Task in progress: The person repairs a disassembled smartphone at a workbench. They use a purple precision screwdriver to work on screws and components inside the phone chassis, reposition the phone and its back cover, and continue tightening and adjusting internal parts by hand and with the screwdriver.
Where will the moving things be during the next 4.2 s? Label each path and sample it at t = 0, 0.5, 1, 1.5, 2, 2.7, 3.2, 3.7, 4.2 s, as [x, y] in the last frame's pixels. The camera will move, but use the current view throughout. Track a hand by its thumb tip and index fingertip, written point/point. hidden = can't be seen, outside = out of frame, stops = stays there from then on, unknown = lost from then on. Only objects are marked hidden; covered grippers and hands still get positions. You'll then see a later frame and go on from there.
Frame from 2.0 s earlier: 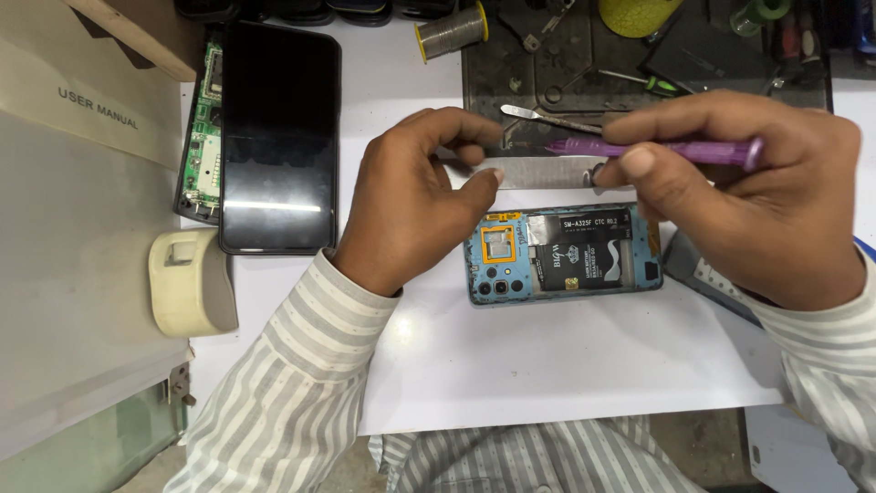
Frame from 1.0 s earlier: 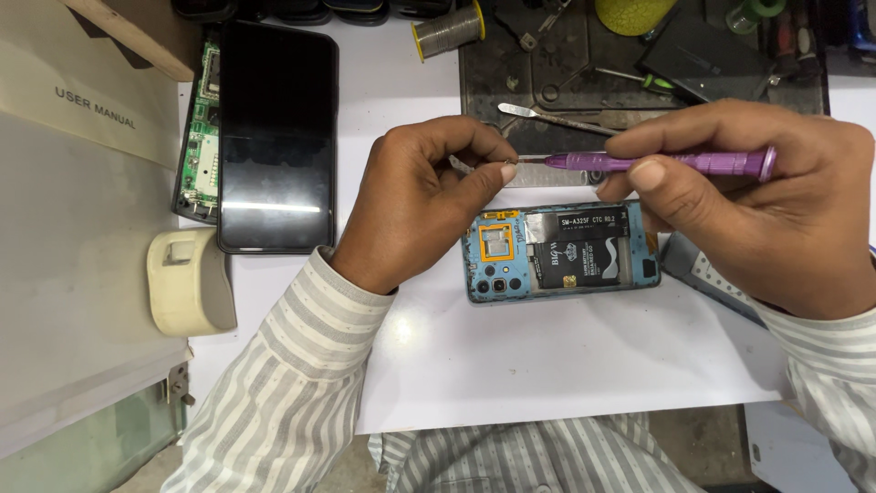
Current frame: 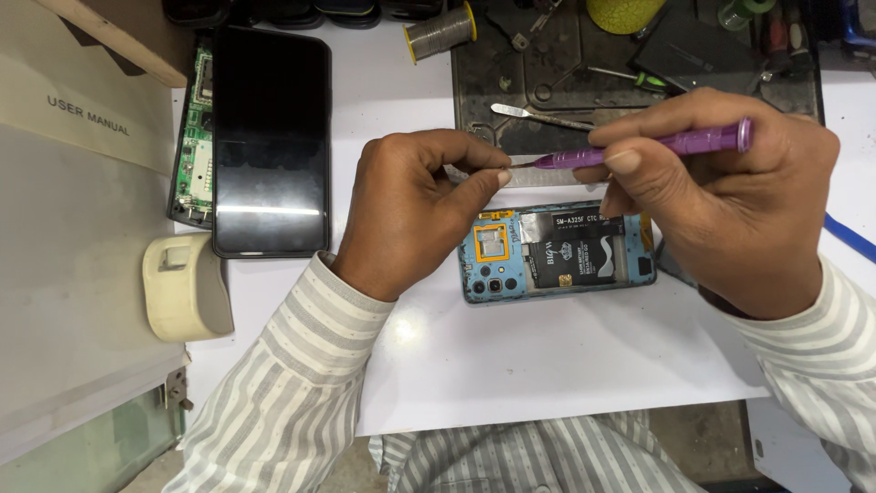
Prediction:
purple precision screwdriver: [641, 151] [660, 145] [634, 230] [632, 283] [623, 282] [621, 282] [618, 283] [606, 295] [561, 286]
left hand: [499, 175]/[502, 164] [505, 179]/[503, 163] [489, 222]/[477, 187] [491, 236]/[476, 195] [488, 234]/[476, 195] [488, 235]/[477, 196] [486, 235]/[478, 197] [547, 317]/[557, 286] [538, 303]/[559, 278]
right hand: [612, 145]/[608, 136] [641, 137]/[628, 138] [608, 229]/[611, 219] [612, 286]/[616, 270] [599, 285]/[605, 276] [595, 288]/[602, 277] [593, 289]/[595, 279] [555, 314]/[581, 294] [596, 310]/[578, 270]

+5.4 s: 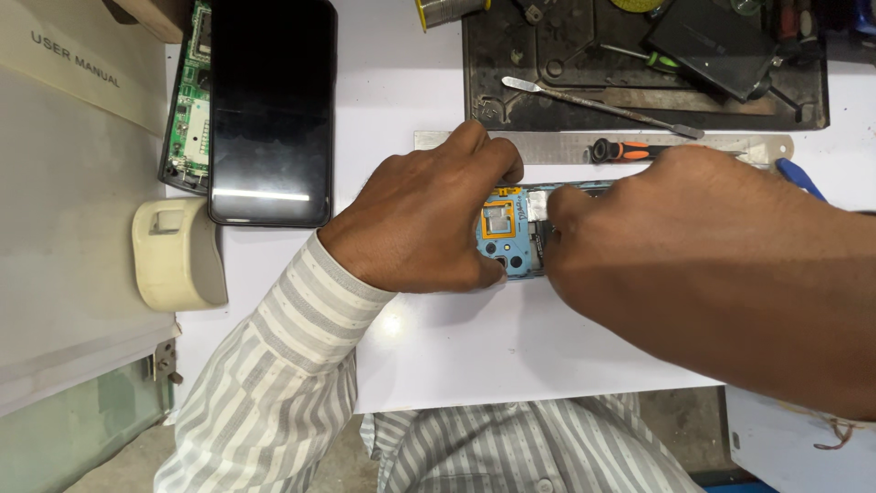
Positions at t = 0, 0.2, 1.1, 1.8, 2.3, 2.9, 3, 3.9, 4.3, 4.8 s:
opened blue smartphone chassis: [539, 230] [527, 227] [520, 221] [520, 221] [523, 223] [532, 226] [526, 219] [532, 223] [529, 221] [540, 225]
left hand: [486, 271]/[500, 177] [489, 270]/[501, 176] [489, 270]/[500, 179] [488, 270]/[500, 180] [488, 270]/[500, 179] [489, 271]/[501, 179] [493, 270]/[501, 179] [489, 269]/[502, 173] [489, 270]/[493, 184] [489, 277]/[481, 210]
right hand: [650, 273]/[619, 247] [668, 275]/[618, 241] [664, 280]/[595, 227] [660, 279]/[601, 233] [648, 283]/[615, 252] [657, 292]/[630, 265] [656, 284]/[616, 251] [661, 292]/[629, 261] [641, 284]/[607, 247] [655, 294]/[635, 268]

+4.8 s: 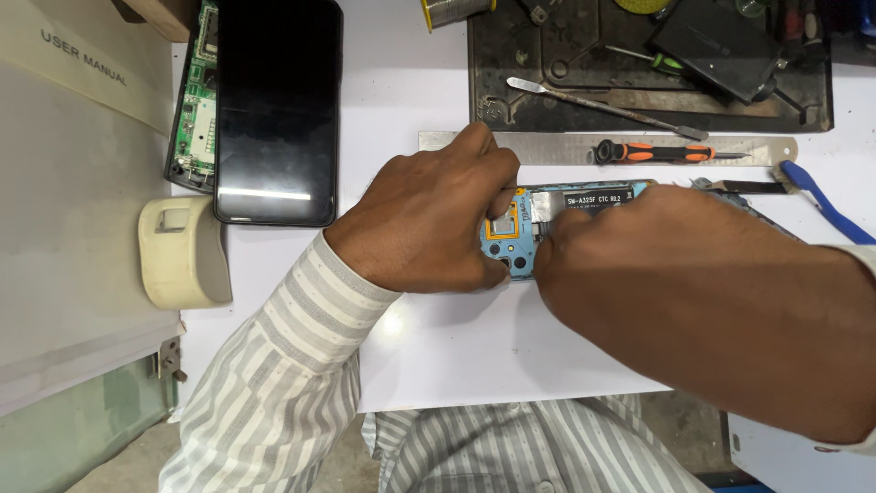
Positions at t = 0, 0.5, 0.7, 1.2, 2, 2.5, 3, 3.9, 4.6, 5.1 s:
purple precision screwdriver: hidden [597, 109] [580, 112] [616, 118] [634, 128] [633, 128] [636, 130] [646, 145] [636, 151] [670, 95]
opened blue smartphone chassis: [543, 226] [565, 231] stops
left hand: [492, 278]/[485, 211] [461, 148]/[447, 123] [459, 145]/[444, 118] [474, 129]/[476, 103] [502, 130]/[506, 129] [484, 110]/[496, 129] [491, 114]/[497, 133] [508, 127]/[512, 140] [531, 171]/[532, 173] [519, 130]/[534, 137]
right hand: [658, 295]/[639, 269] [580, 120]/[601, 97] [565, 122]/[589, 96] [590, 126]/[605, 103] [601, 139]/[616, 114] [593, 139]/[612, 109] [596, 140]/[614, 110] [604, 157]/[616, 135] [612, 164]/[615, 125] [647, 117]/[642, 100]

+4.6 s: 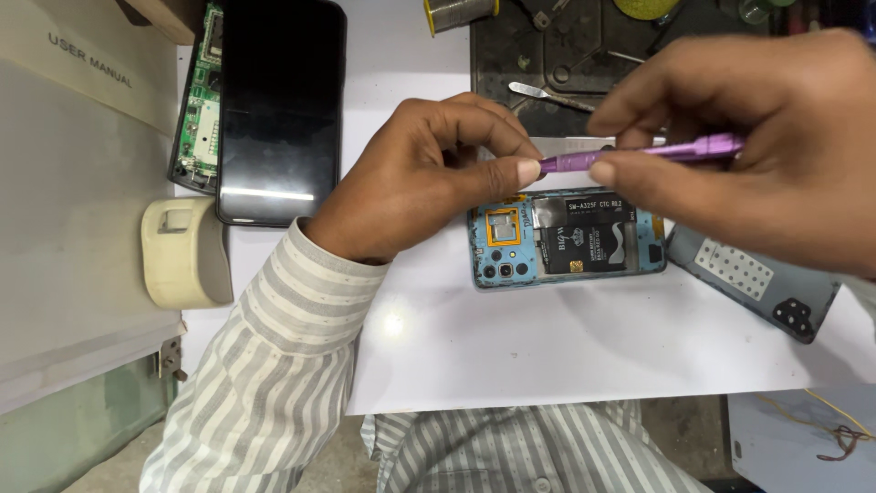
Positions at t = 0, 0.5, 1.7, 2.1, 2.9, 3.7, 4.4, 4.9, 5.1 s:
purple precision screwdriver: [637, 156] [671, 101] [573, 274] [565, 273] [547, 293] [559, 257] [503, 257] hidden hidden
opened blue smartphone chassis: [568, 237] [568, 237] [568, 237] [568, 237] [568, 237] [557, 243] [506, 224] [495, 202] [494, 214]
left hand: [532, 175]/[533, 177] [520, 134]/[535, 141] [494, 161]/[482, 141] [498, 163]/[484, 142] [505, 175]/[501, 161] [517, 287]/[531, 252] [465, 257]/[494, 182] [459, 264]/[508, 176] [459, 263]/[503, 177]
right hand: [612, 169]/[616, 131] [648, 123]/[643, 106] [560, 298]/[545, 266] [555, 296]/[537, 268] [505, 302]/[557, 292] [543, 292]/[558, 232] [563, 253]/[575, 239] [602, 252]/[552, 220] [634, 253]/[602, 221]

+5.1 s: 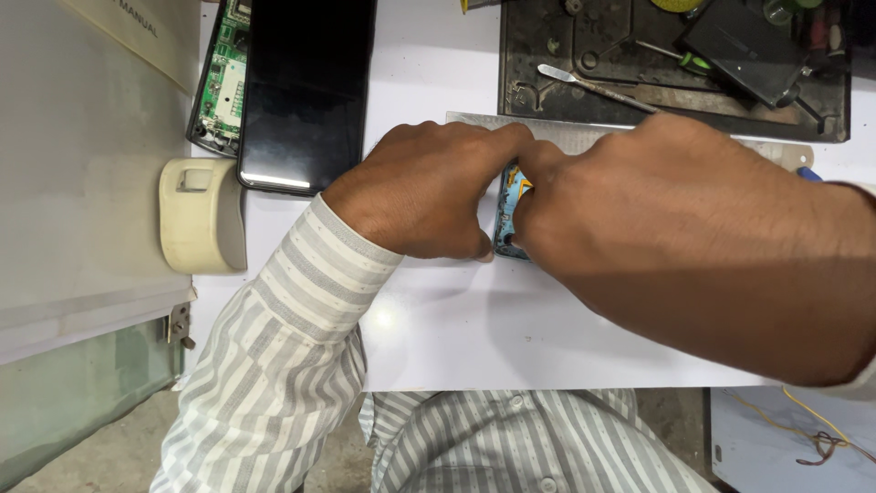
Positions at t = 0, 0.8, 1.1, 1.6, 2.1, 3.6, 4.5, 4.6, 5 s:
opened blue smartphone chassis: [512, 199] [524, 171] [526, 168] [532, 169] hidden hidden [518, 174] [533, 168] [521, 171]
left hand: [472, 248]/[521, 163] [499, 235]/[500, 166] [494, 235]/[502, 165] [492, 235]/[502, 165] [493, 234]/[505, 165] [488, 231]/[506, 167] [485, 237]/[506, 161] stops
right hand: [653, 242]/[622, 210] [598, 277]/[554, 229] [606, 281]/[581, 244] [584, 254]/[564, 220] [584, 257]/[565, 225] [589, 258]/[583, 244] [606, 271]/[606, 259] [593, 262]/[583, 243] [604, 290]/[595, 278]

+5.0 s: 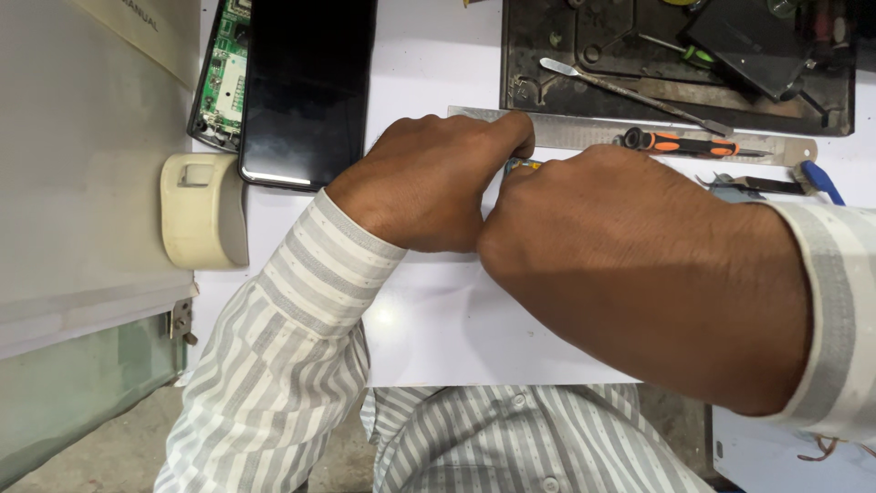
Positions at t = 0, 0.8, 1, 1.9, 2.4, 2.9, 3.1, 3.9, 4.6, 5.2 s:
purple precision screwdriver: hidden hidden hidden [636, 230] [713, 140] [720, 137] [726, 138] [734, 138] [729, 140] [720, 169]
opened blue smartphone chassis: [523, 166] [536, 167] [534, 170] [592, 224] stops
left hand: [487, 232]/[506, 155] [494, 225]/[508, 156] [495, 222]/[509, 157] [452, 232]/[498, 157] [471, 146]/[463, 116] [470, 149]/[461, 122] [471, 141]/[462, 112] [498, 113]/[501, 102] [503, 110]/[493, 108] [547, 129]/[548, 152]
right hand: [606, 284]/[597, 273] [593, 271]/[576, 246] [585, 269]/[579, 254] [627, 254]/[614, 221] [684, 150]/[679, 128] [696, 143]/[694, 130] [702, 144]/[698, 136] [728, 132]/[717, 130] [718, 137]/[707, 137] [747, 175]/[730, 151]

